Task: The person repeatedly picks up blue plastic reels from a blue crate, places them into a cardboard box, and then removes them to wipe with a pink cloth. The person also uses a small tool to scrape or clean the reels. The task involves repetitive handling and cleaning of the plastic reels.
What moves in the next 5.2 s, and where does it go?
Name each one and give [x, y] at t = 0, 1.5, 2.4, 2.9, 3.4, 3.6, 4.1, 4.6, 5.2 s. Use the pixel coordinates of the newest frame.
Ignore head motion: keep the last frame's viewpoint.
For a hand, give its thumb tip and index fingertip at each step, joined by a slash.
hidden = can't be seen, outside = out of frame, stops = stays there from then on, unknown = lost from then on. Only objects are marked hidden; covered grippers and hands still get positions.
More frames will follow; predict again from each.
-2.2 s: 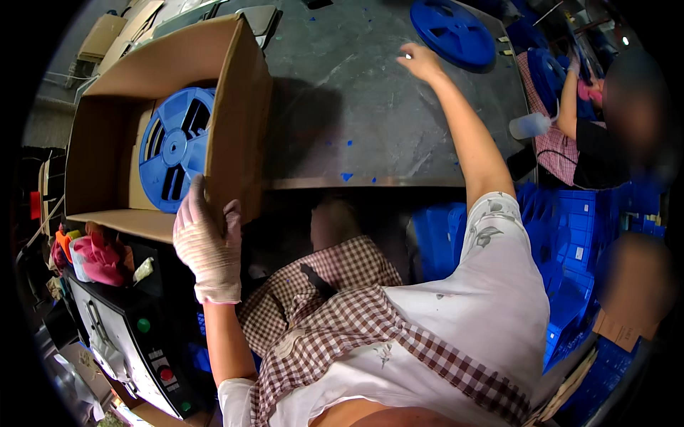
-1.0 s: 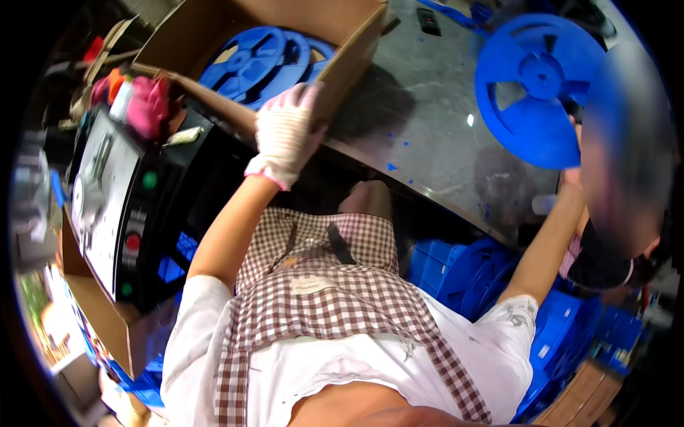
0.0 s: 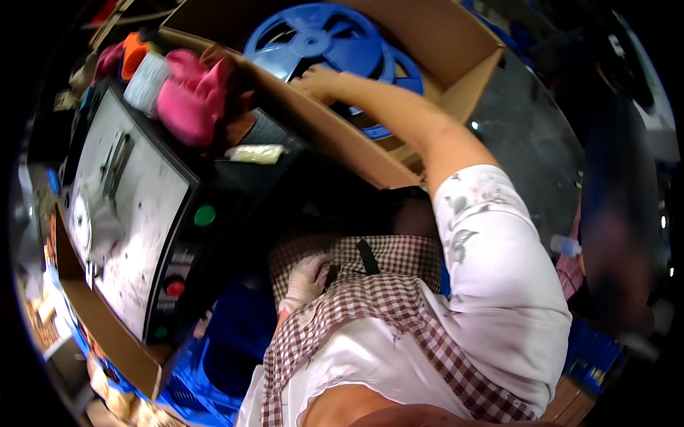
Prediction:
blue plastic reel: [315, 45] [361, 68] [361, 68] [361, 68] hidden hidden hidden hidden hidden
blue plastic reel: hidden [553, 211] [597, 144] [509, 74] [369, 60] [368, 60] [333, 28] stops
left hand: [325, 268]/[328, 257] [374, 267]/[383, 258] [351, 261]/[363, 251] [345, 265]/[358, 255] [340, 269]/[346, 258] [332, 262]/[345, 252] [402, 231]/[416, 216] [421, 126]/[433, 94] [386, 125]/[385, 105]
right hand: [312, 111]/[297, 87] [539, 201]/[544, 201] [636, 246]/[627, 229] [607, 90]/[575, 71] [350, 127]/[350, 111] [358, 127]/[360, 113] unknown

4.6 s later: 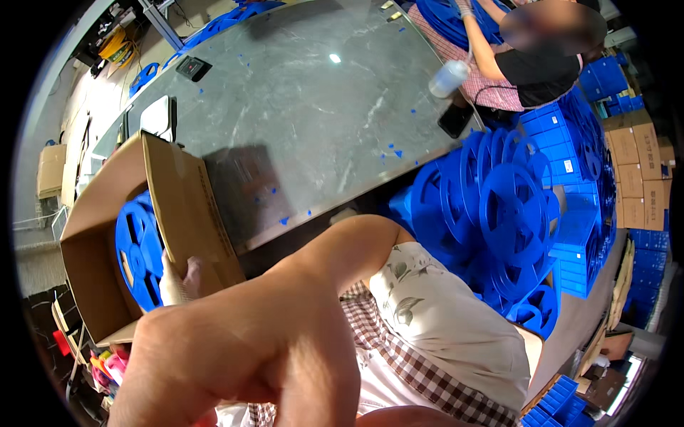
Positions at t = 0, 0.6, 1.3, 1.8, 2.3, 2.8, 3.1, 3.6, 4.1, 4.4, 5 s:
blue plastic reel: hidden hidden hidden [386, 42] [386, 42] [386, 42] [386, 42] [386, 42] [390, 53] [361, 27] [223, 36]
left hand: [181, 260]/[160, 242] [191, 261]/[181, 249] [185, 292]/[177, 278] [191, 275]/[187, 267] [188, 262]/[186, 255] [203, 271]/[181, 274] [207, 271]/[183, 274] [217, 282]/[186, 279] [217, 291]/[177, 279] [228, 272]/[197, 264] [212, 263]/[194, 251]

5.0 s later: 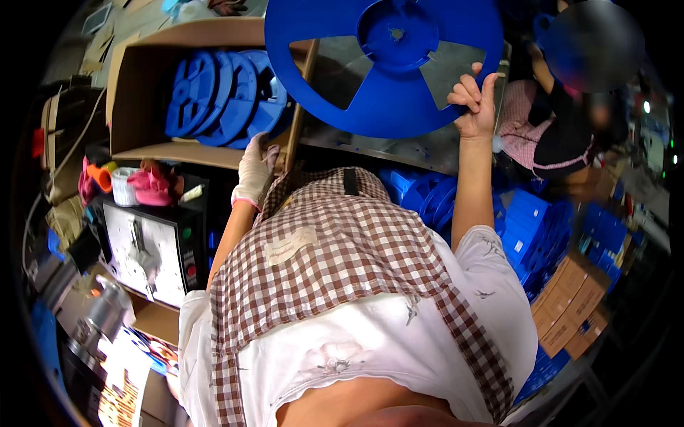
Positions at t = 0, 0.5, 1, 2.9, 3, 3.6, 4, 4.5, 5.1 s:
blue plastic reel: [393, 37] [303, 50] [257, 62] [318, 72] [318, 71] [313, 71] [315, 72] [314, 77] [317, 87]
left hand: [274, 149]/[264, 133] [274, 179]/[268, 171] [269, 193]/[265, 185] [310, 220]/[306, 213] [310, 221]/[306, 213] [318, 221]/[313, 214] [322, 213]/[317, 206] [323, 210]/[318, 203] [323, 205]/[318, 198]
right hand: [498, 77]/[476, 66] [406, 38]/[376, 43] [315, 38]/[296, 48] [295, 125]/[298, 109] [291, 123]/[296, 108] [260, 120]/[270, 101] [270, 123]/[282, 102] [275, 122]/[285, 109] [325, 151]/[318, 137]

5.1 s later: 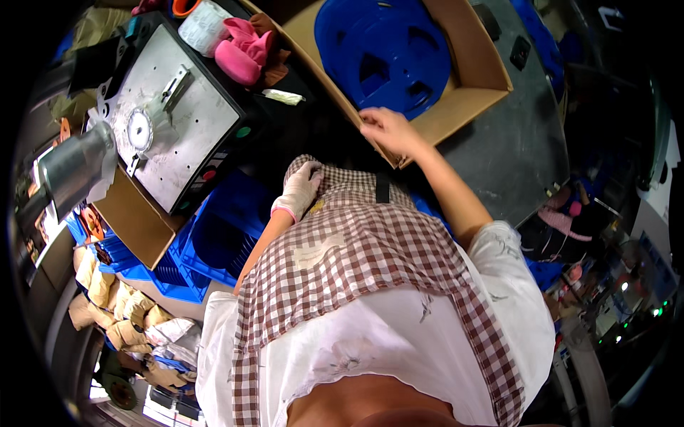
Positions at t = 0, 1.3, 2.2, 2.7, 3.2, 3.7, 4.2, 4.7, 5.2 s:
blue plastic reel: [395, 70] [405, 59] [377, 37] stops
stack of blue plastic reels: hidden hidden [501, 198] [501, 198] [502, 201] [467, 183] [466, 185] [460, 190] [427, 245]
pink cloth: [242, 51] [242, 51] [233, 52] [513, 231] [491, 236] [480, 254] [466, 251] [470, 241] [473, 252]
left hand: [322, 175]/[320, 165] [310, 186]/[306, 179] [294, 178]/[295, 168] [412, 217]/[425, 204] [508, 171]/[524, 151] [478, 145]/[484, 128] [481, 154]/[477, 137] [468, 153]/[467, 149] [423, 196]/[420, 188]
right hand: [362, 130]/[363, 113] [405, 77]/[418, 71] [250, 74]/[252, 53] [494, 245]/[505, 237] [474, 247]/[484, 238] [460, 262]/[468, 257] [450, 253]/[454, 243] [448, 236]/[453, 225] [456, 230]/[462, 220]

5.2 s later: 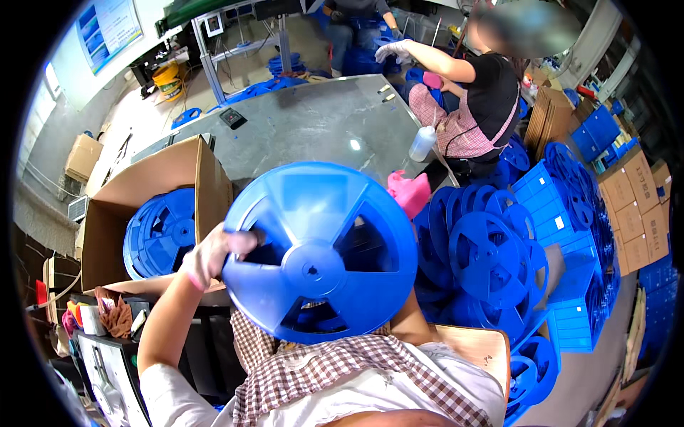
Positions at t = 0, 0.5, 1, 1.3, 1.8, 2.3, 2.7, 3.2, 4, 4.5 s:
stack of blue plastic reels: [317, 259] [237, 348] [221, 402] [219, 406] [219, 370] [213, 388] [219, 370] [227, 368] [225, 370] [228, 363]
pink cloth: [409, 193] [306, 192] [276, 210] stops
translucent squeeze bottle: [423, 143] [423, 143] [423, 143] [423, 143] [424, 139] [424, 143] [344, 202] [307, 242] [305, 240] [327, 241]
left hand: [245, 247]/[250, 247] [198, 411]/[204, 406] outside outside [189, 426]/[190, 413] outside/[181, 422] [187, 423]/[187, 409] outside/[199, 412] outside/[203, 415] [206, 426]/[204, 415]
right hand: [400, 213]/[392, 204] [313, 196]/[316, 183] [287, 203]/[287, 189] [311, 235]/[309, 227] [410, 156]/[431, 148] [415, 145]/[437, 139] [343, 208]/[351, 187] [304, 243]/[313, 219] [301, 241]/[313, 218] [323, 244]/[335, 221]

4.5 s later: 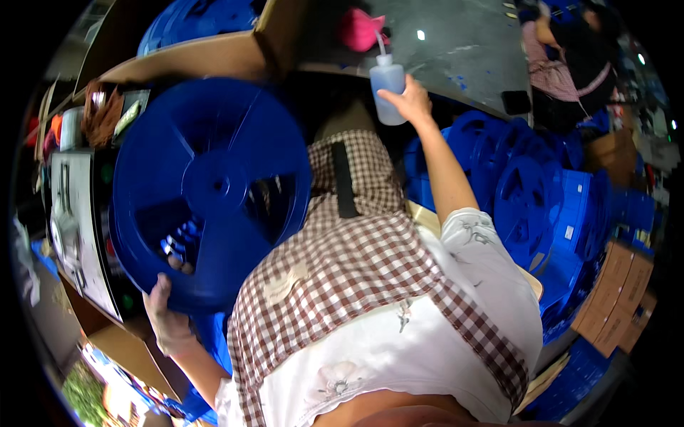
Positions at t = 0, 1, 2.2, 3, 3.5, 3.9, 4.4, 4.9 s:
stack of blue plastic reels: [215, 190] [214, 182] [222, 201] [225, 243] [229, 240] [227, 231] [211, 224] [233, 235]
pink cloth: [361, 30] [361, 30] [327, 78] [152, 208] [215, 159] [255, 122] [257, 245] [339, 42]
translucent squeeze bottle: [389, 92] [474, 65] stops
left hand: [162, 278]/[163, 260] [159, 269]/[156, 248] [188, 285]/[189, 265] [215, 301]/[211, 284] [213, 301]/[209, 280] [206, 300]/[202, 282] [199, 291]/[199, 277] [214, 304]/[211, 288]
right hand: [381, 93]/[402, 79] [396, 45]/[407, 47] [336, 73]/[288, 60] [166, 210]/[153, 200] [226, 162]/[220, 139] [262, 123]/[264, 99] [266, 218]/[259, 207] [341, 27]/[333, 31]

